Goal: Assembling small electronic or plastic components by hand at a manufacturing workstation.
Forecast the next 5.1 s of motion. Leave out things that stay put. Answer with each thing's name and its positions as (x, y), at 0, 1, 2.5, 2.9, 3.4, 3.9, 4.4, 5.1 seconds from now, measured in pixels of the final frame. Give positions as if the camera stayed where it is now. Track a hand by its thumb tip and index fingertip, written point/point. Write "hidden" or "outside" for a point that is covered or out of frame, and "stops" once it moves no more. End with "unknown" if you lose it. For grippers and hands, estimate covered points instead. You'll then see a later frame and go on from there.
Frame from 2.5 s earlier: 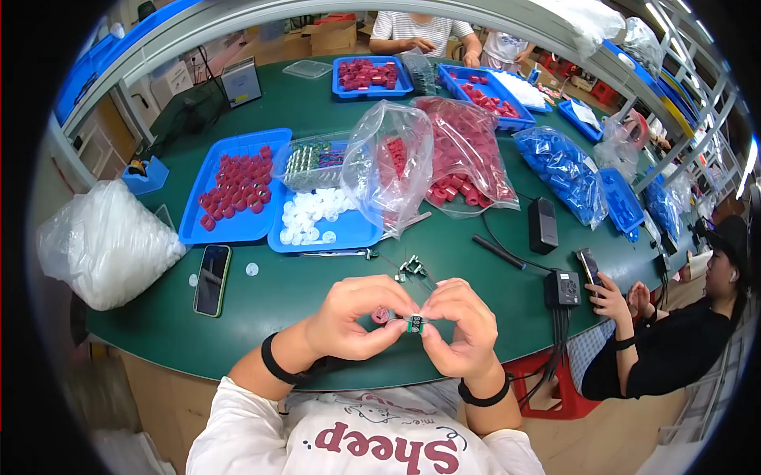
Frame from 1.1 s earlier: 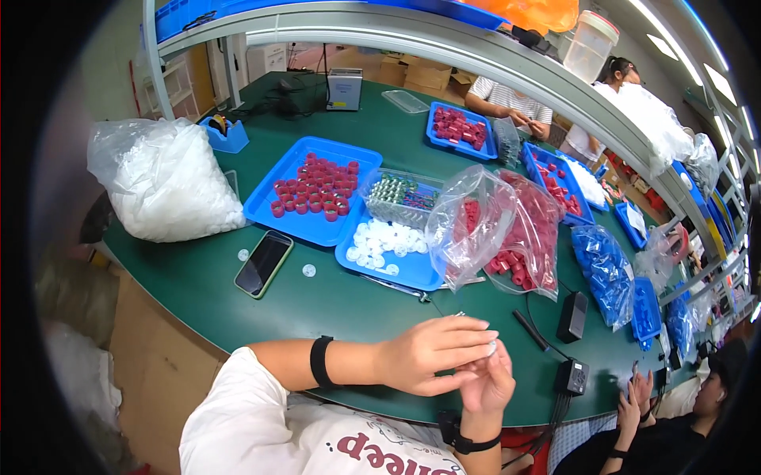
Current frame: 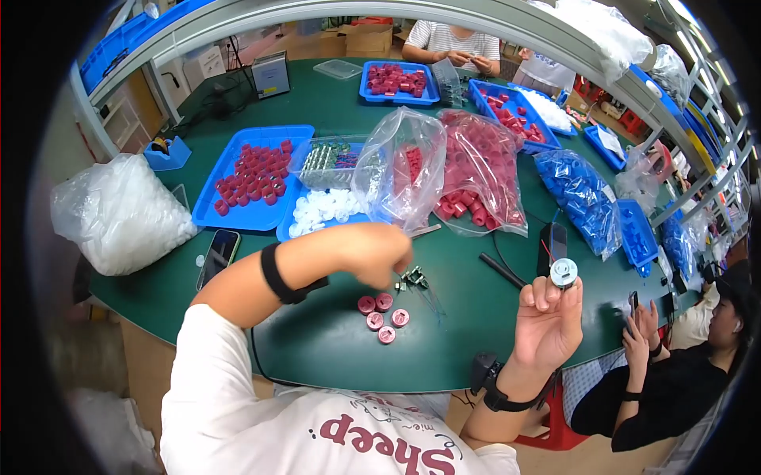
red cylindrical plastic cap: (366, 304) (399, 276) (443, 325) (439, 327) (439, 339) (427, 331) (367, 291) (375, 294)
black rod tool: (502, 271) (502, 271) (502, 271) (502, 271) (502, 271) (502, 271) (502, 271) (502, 255)
small green circuit board with wires: (562, 275) (438, 287) hidden hidden hidden hidden hidden (378, 294)
white plastic disc: (564, 272) (430, 283) hidden hidden hidden hidden hidden hidden
left hand: (382, 285)/(392, 271) (392, 290)/(411, 261) (427, 330)/(439, 308) (425, 335)/(432, 317) (428, 343)/(436, 329) (417, 341)/(432, 322) (376, 300)/(378, 284) (376, 306)/(381, 288)
right hand: (576, 294)/(568, 283) (451, 290)/(442, 289) (465, 313)/(451, 300) (472, 311)/(454, 303) (468, 319)/(452, 318) (460, 322)/(438, 314) (371, 291)/(373, 293) (492, 264)/(493, 256)

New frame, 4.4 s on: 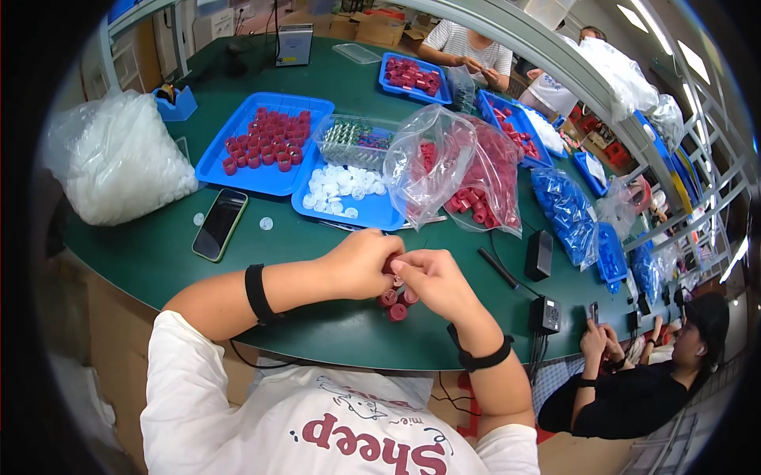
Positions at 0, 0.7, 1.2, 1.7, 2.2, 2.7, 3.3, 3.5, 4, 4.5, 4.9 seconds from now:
black rod tool: (498, 268) (496, 251) (399, 258) (394, 260) hidden hidden (397, 252) (398, 255) (403, 256) (394, 261) (402, 261)
left hand: (392, 275)/(396, 260) (378, 285)/(384, 267) (384, 282)/(384, 266) (379, 281)/(385, 262) (420, 246)/(420, 245) (411, 251)/(417, 247) (398, 227)/(414, 198) (371, 287)/(380, 254) (380, 284)/(382, 267) stops
right hand: (392, 265)/(389, 268) (486, 258)/(488, 251) (428, 222)/(422, 260) (408, 226)/(409, 262) (393, 235)/(380, 248) (392, 245)/(383, 261) (401, 224)/(396, 253) (402, 225)/(401, 256) (414, 232)/(412, 259) (407, 238)/(405, 265) (423, 240)/(418, 266)

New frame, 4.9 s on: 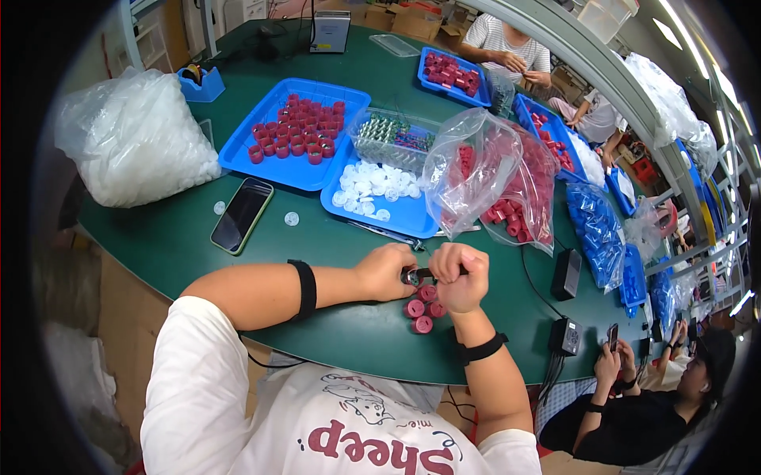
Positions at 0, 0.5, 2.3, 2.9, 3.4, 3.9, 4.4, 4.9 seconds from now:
red cylindrical plastic cap: (409, 277) (409, 274) (430, 281) (399, 285) (391, 282) (392, 282) (391, 281) (420, 278)
black rod tool: (436, 272) (415, 274) (454, 285) (425, 278) (396, 282) (399, 283) (443, 298) (489, 313)
left hand: (412, 287)/(411, 272) (415, 287)/(411, 271) (418, 283)/(422, 267) (395, 295)/(396, 279) (400, 295)/(396, 283) (402, 295)/(398, 284) (399, 294)/(396, 277) (414, 289)/(423, 266)
right hand: (462, 253)/(452, 278) (430, 258)/(434, 280) (439, 269)/(435, 263) (438, 251)/(432, 284) (413, 262)/(417, 285) (416, 263)/(419, 286) (409, 267)/(416, 289) (478, 284)/(474, 277)

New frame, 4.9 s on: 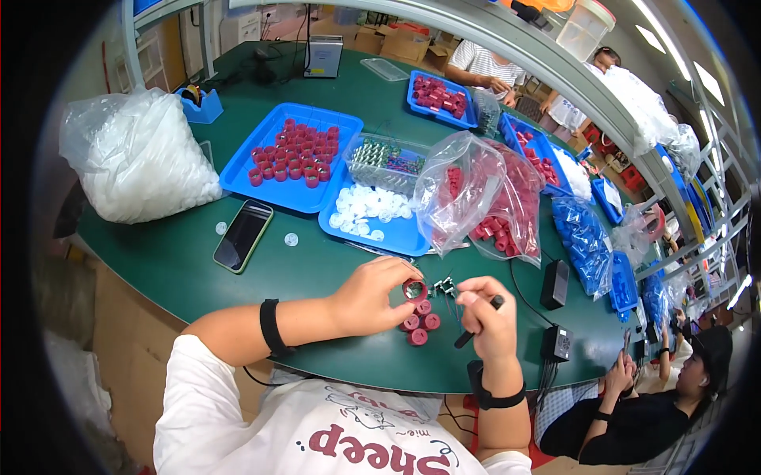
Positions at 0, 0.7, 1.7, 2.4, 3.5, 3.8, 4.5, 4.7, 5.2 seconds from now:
red cylindrical plastic cap: (414, 290) (430, 306) (429, 297) (432, 291) (430, 294) (430, 282) (395, 241) (395, 242) (387, 236)
black rod tool: (479, 322) (465, 339) (462, 334) stops
small green circuit board with wires: (414, 290) (431, 305) (429, 297) (432, 291) (430, 293) (430, 281) hidden hidden hidden
left hand: (408, 303)/(416, 281) (424, 315)/(441, 290) (425, 309)/(446, 280) (427, 305)/(440, 279) (425, 303)/(440, 282) (428, 292)/(434, 267) (382, 232)/(394, 233) (380, 232)/(392, 235) (375, 226)/(387, 234)
right hand: (468, 295)/(463, 289) (447, 319)/(438, 306) (440, 317)/(433, 304) (438, 316)/(431, 306) (434, 314)/(428, 306) (436, 312)/(429, 303) (446, 313)/(438, 298) (444, 312)/(436, 298) (442, 308)/(435, 295)

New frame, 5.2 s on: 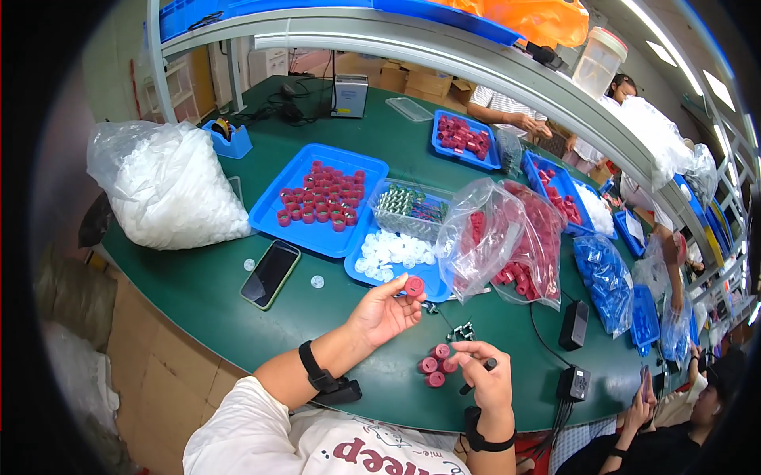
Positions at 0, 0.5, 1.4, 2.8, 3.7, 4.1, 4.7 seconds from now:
black rod tool: (478, 376) (497, 375) (506, 361) (475, 334) (495, 355) (504, 362) (496, 371)
small green circuit board with wires: hidden hidden hidden hidden (463, 333) (483, 338) (489, 342)
left hand: (402, 276)/(413, 284) (328, 240)/(324, 235) (390, 294)/(397, 272) (422, 314)/(424, 310) (453, 325)/(463, 327) (429, 293)/(432, 284) (404, 263)/(406, 256)
right hand: (462, 357)/(456, 344) (485, 358)/(480, 344) (484, 356)/(486, 347) (468, 341)/(478, 330) (469, 337)/(471, 335) (490, 337)/(492, 337) (499, 345)/(496, 343)

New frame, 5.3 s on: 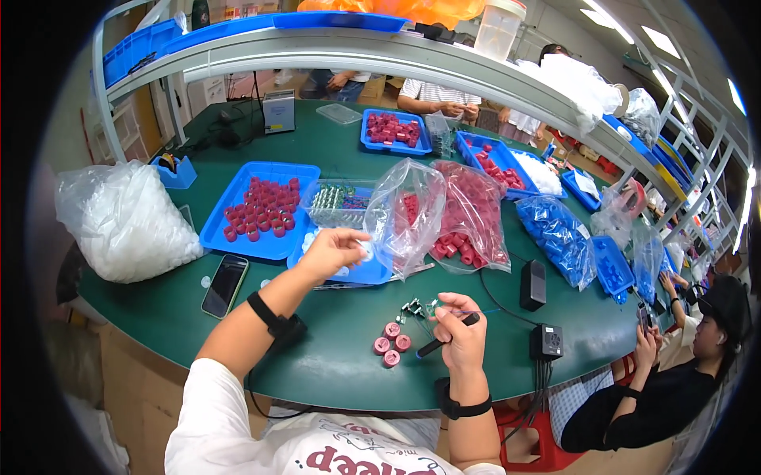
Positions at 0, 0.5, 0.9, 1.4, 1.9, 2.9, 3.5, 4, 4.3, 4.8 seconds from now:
black rod tool: (448, 335) (446, 335) (437, 336) (449, 325) (476, 331) (477, 324) (470, 311) (468, 321) (467, 321) (460, 338)
white plastic disc: (365, 251) (406, 292) (424, 300) (418, 292) (417, 294) hidden hidden hidden hidden hidden
white plastic disc: hidden hidden hidden hidden hidden (311, 233) (403, 283) (430, 309) stops
left hand: (363, 254)/(365, 248) (402, 293)/(409, 281) (418, 293)/(423, 291) (417, 297)/(427, 283) (413, 299)/(425, 290) (304, 222)/(305, 217) (400, 288)/(412, 275) (424, 313)/(433, 298) (429, 310)/(438, 298) (431, 317)/(439, 304)
right hand: (439, 309)/(441, 301) (439, 311)/(440, 297) (434, 313)/(436, 296) (428, 304)/(431, 295) (467, 318)/(472, 290) (455, 305)/(455, 304) (444, 298)/(445, 294) (447, 305)/(446, 300) (451, 304)/(449, 301) (446, 311)/(446, 306)

